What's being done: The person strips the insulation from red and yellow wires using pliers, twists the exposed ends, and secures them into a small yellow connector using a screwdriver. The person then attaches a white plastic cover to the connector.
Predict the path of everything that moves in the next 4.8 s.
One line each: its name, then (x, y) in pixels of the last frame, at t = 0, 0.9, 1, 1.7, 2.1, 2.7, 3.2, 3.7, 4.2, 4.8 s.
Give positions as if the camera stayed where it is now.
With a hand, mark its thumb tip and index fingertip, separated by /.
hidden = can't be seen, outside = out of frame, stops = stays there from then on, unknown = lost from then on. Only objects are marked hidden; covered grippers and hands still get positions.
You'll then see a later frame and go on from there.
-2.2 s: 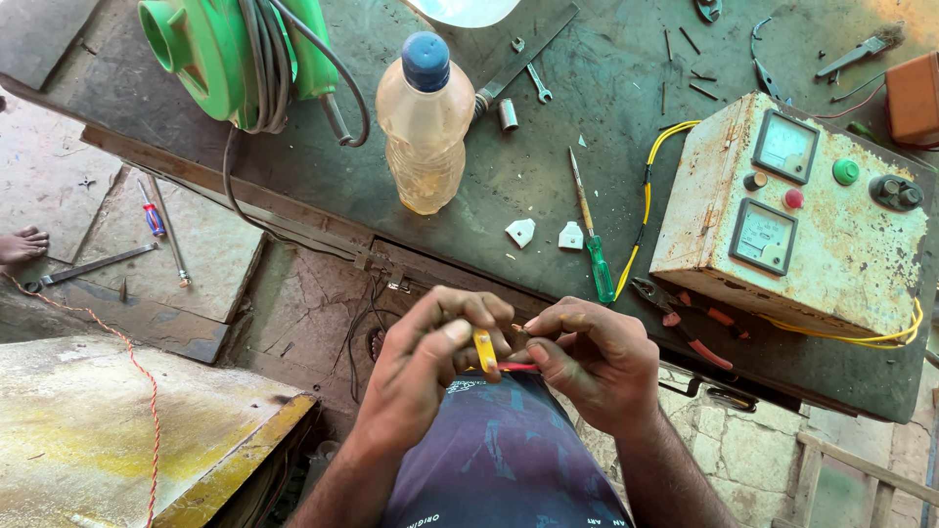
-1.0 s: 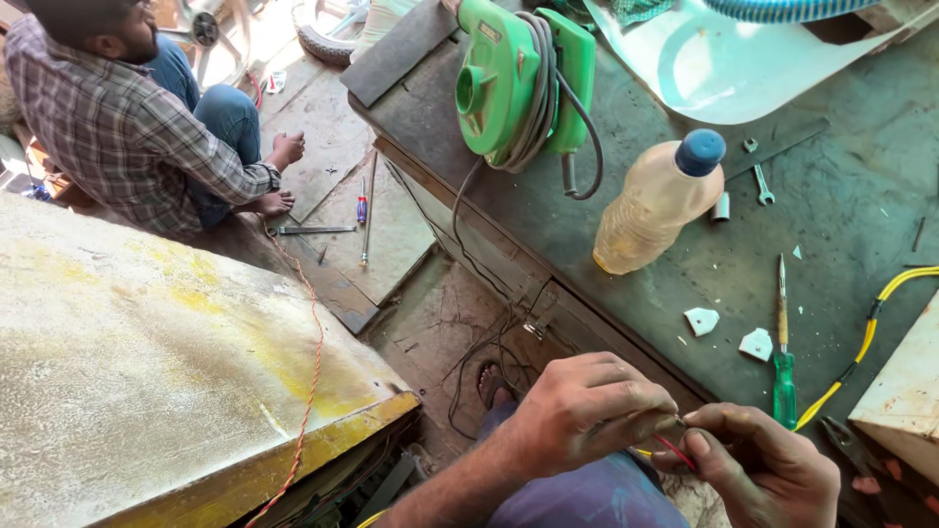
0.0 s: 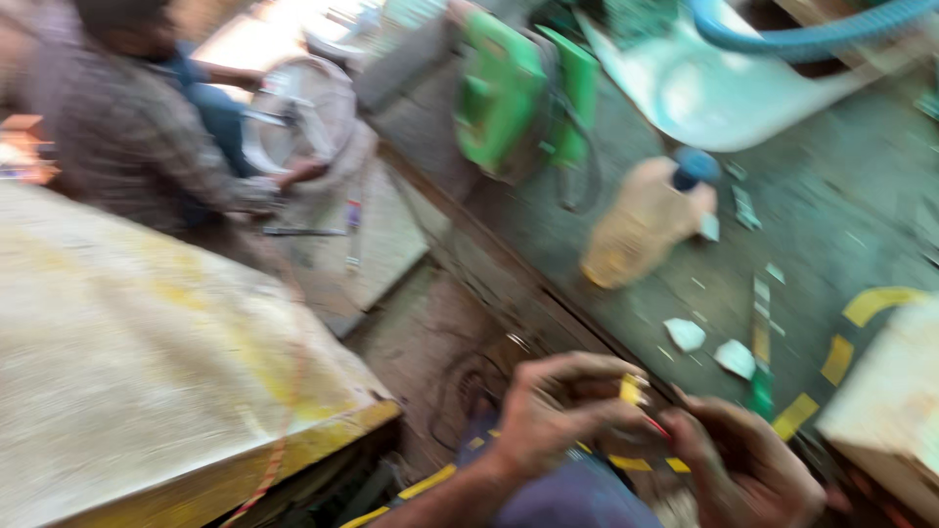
yellow plug connector with wire ends: (632, 392) (643, 434) (644, 435) (646, 452) (648, 461) (644, 460) (648, 467) (654, 464) (655, 464) (657, 439)
left hand: (631, 413)/(634, 376) (631, 445)/(656, 418) (633, 446)/(661, 420) (623, 458)/(667, 435) (620, 464)/(667, 445) (627, 458)/(661, 450) (626, 455)/(658, 458) (630, 455)/(664, 456) (627, 448)/(660, 451) (625, 429)/(641, 425)
right hand: (687, 426)/(697, 408) (694, 449)/(695, 434) (691, 451)/(693, 436) (688, 465)/(685, 443) (688, 476)/(682, 449) (669, 481)/(680, 460) (674, 511)/(679, 473) (685, 500)/(693, 478) (695, 472)/(719, 463) (684, 467)/(702, 456)

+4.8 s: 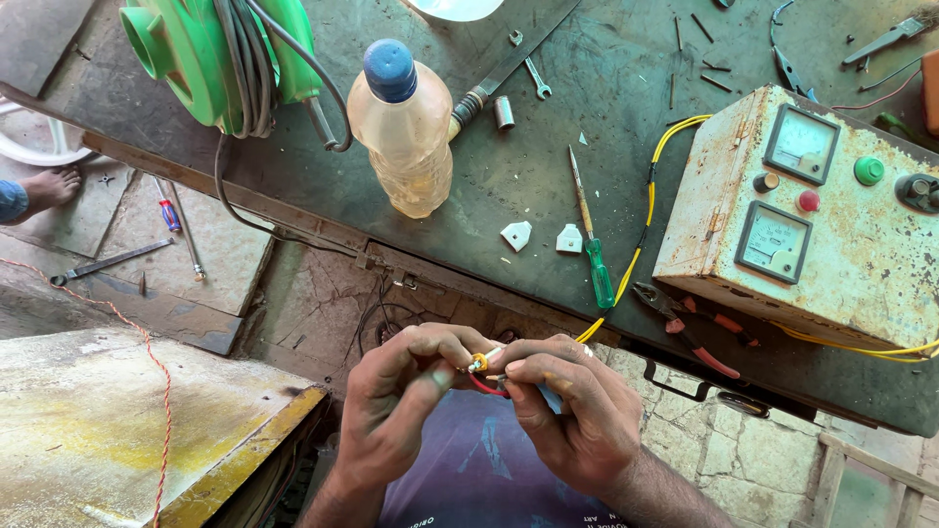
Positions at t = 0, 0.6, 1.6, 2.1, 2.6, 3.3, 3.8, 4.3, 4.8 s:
yellow plug connector with wire ends: (478, 364) (473, 360) (492, 371) (497, 371) (503, 374) (500, 383) (477, 393) (472, 369) (461, 352)
long green-handled screwdriver: (590, 232) (590, 232) (590, 232) (590, 232) (590, 232) (590, 232) (590, 232) (598, 210) (662, 376)
left hand: (449, 366)/(463, 355) (466, 384)/(451, 346) (484, 390)/(476, 359) (492, 393)/(485, 365) (496, 402)/(487, 370) (491, 402)/(498, 359) (466, 415)/(485, 368) (472, 392)/(478, 351) (460, 370)/(469, 333)
right hand: (508, 381)/(518, 365) (507, 378)/(516, 363) (515, 381)/(520, 359) (523, 381)/(521, 363) (518, 379)/(522, 360) (518, 375)/(521, 354) (554, 307)/(554, 292) (610, 251)/(624, 219) (712, 410)/(692, 364)

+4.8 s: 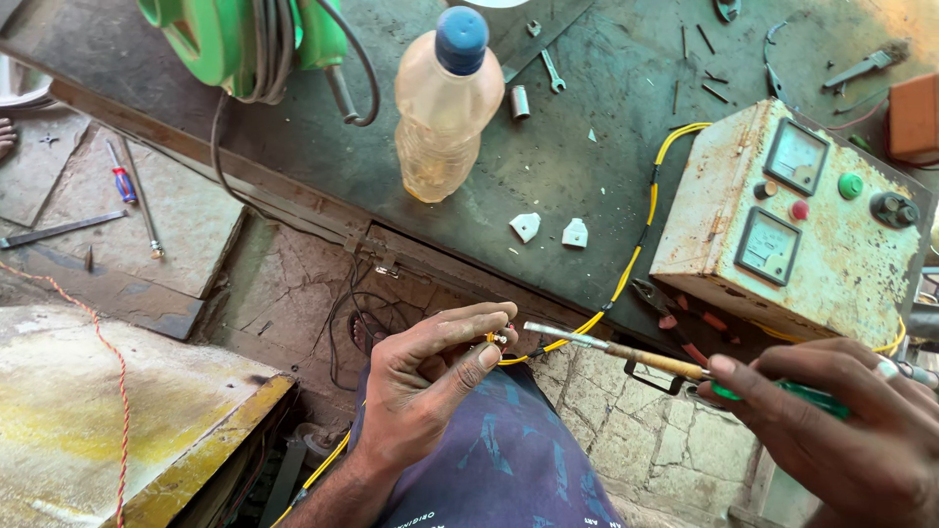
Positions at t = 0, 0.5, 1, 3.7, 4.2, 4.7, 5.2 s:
yellow plug connector with wire ends: (493, 339) (498, 339) (493, 338) hidden (376, 300) (338, 306) (305, 316)
long green-handled screwdriver: (682, 368) (672, 384) (662, 381) hidden hidden hidden (500, 330)
left hand: (492, 357)/(501, 320) (498, 357)/(504, 318) (493, 355)/(499, 319) (387, 309)/(386, 294) (377, 298)/(385, 285) (323, 316)/(328, 287) (281, 306)/(316, 277)
right hand: (728, 400)/(718, 356) (719, 424)/(701, 375) (703, 415)/(691, 369) unknown

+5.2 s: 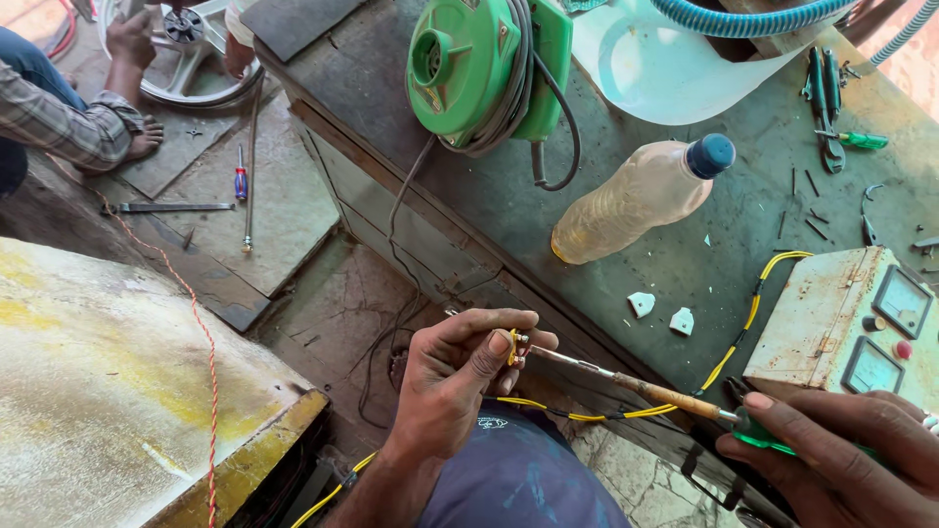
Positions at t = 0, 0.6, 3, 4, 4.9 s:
yellow plug connector with wire ends: (515, 348) (474, 317) (422, 348) (439, 363) (435, 361)
long green-handled screwdriver: (682, 402) (658, 386) hidden (637, 402) (637, 414)
left hand: (502, 334)/(527, 317) (463, 307)/(491, 287) (419, 337)/(441, 320) (428, 354)/(451, 328) (422, 356)/(444, 326)
right hand: (739, 451)/(755, 401) (698, 427)/(710, 364) unknown

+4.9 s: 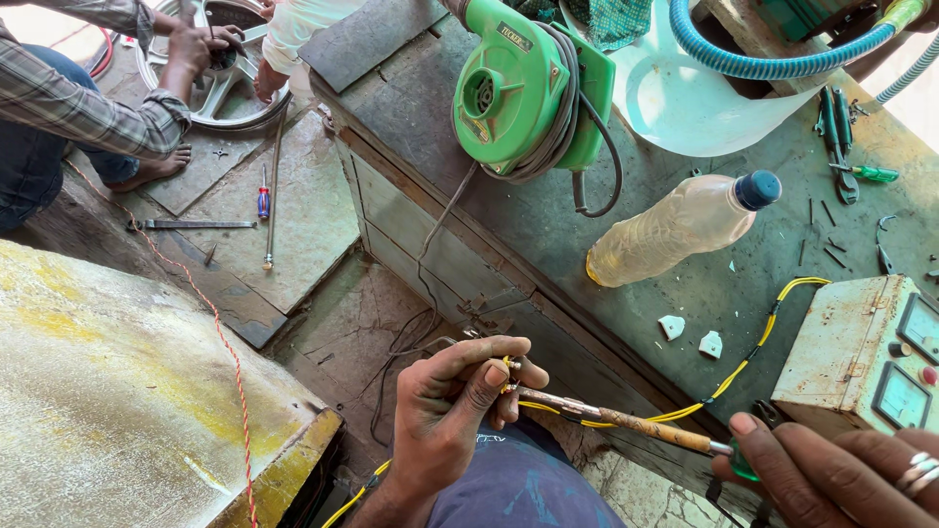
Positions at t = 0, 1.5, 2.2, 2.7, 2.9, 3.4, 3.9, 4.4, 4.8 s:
yellow plug connector with wire ends: (509, 374) (683, 419) (789, 459) (805, 477) (808, 481) (801, 476) (779, 460) (771, 452) (779, 456)
long green-handled screwdriver: (675, 436) (756, 330) stops
left hand: (499, 369)/(516, 341) (682, 412)/(691, 402) (813, 459)/(801, 436) (748, 374)/(743, 348) (720, 354)/(724, 328) (710, 334)/(712, 315) (701, 358)/(711, 329) (698, 351)/(701, 335) (725, 344)/(740, 335)
right hand: (760, 473)/(738, 429) (707, 424)/(702, 351) (787, 483)/(792, 465) (833, 509)/(827, 497) (836, 512)/(829, 499) (828, 507)/(823, 492) (802, 495)/(801, 481) (788, 491)/(787, 477) (791, 498)/(784, 484)

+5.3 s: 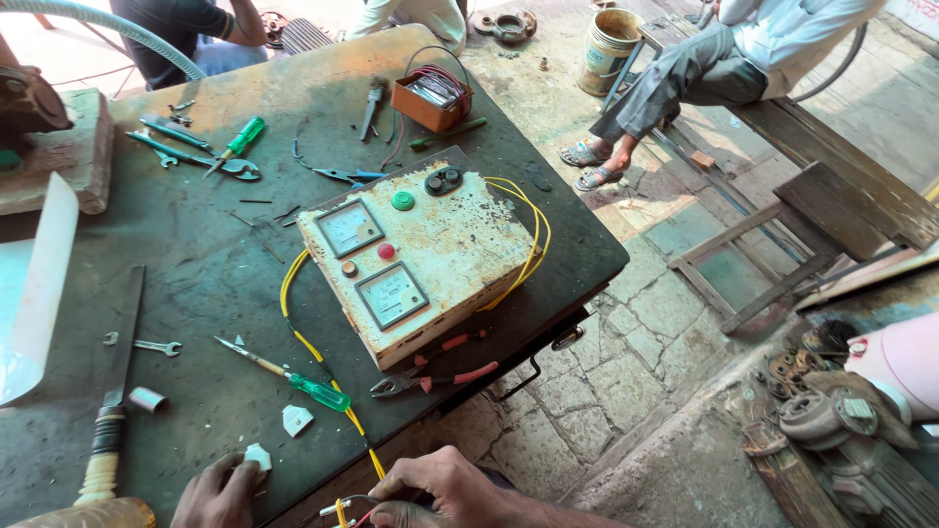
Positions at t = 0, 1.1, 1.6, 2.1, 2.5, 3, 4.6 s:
yellow plug connector with wire ends: (340, 512) (274, 509) outside outside outside outside hidden
white plastic plug cover half: (257, 458) (311, 471) (303, 517) outside outside outside hidden
left hand: (266, 456)/(260, 442) (259, 497)/(281, 492) outside outside outside outside unknown
right hand: (380, 523)/(380, 499) (305, 500)/(290, 481) outside outside outside outside unknown

